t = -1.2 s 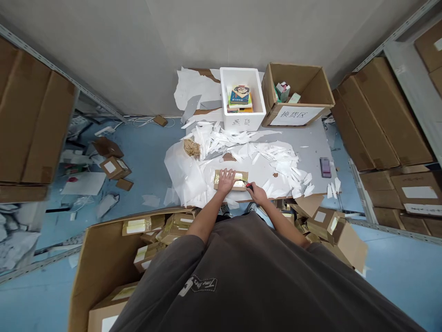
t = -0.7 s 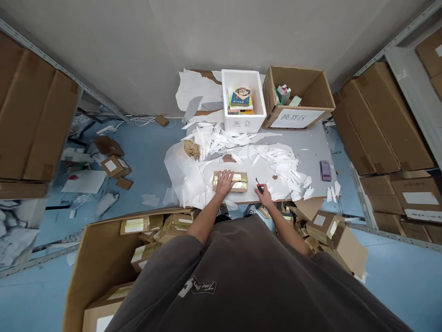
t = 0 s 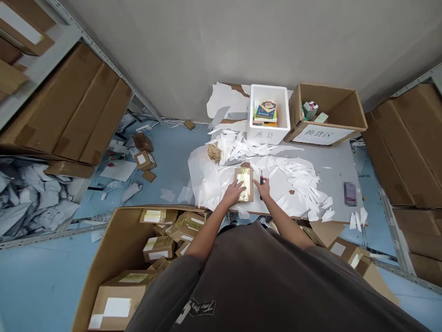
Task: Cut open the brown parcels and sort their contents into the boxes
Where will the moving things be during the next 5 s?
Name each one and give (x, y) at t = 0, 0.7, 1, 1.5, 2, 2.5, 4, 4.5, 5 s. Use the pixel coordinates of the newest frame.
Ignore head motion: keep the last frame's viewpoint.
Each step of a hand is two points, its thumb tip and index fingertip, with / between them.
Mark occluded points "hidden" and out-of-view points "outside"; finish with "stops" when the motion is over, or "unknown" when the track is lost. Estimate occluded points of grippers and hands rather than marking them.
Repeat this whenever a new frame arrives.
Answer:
red and black utility knife: (262, 180) (263, 188) (259, 196) (259, 203) (262, 201) (258, 200) (291, 199) stops
left hand: (238, 196)/(245, 188) (240, 198)/(246, 191) (242, 199)/(247, 190) (243, 199)/(249, 187) (248, 190)/(251, 177) (246, 189)/(248, 184) (238, 184)/(237, 178) (239, 193)/(240, 189) (245, 206)/(241, 197)
right hand: (253, 181)/(260, 180) (258, 185)/(260, 187) (254, 198)/(259, 201) (254, 203)/(259, 205) (261, 201)/(259, 202) (258, 200)/(259, 195) (253, 178)/(259, 173) (251, 187)/(255, 178) (250, 190)/(247, 190)

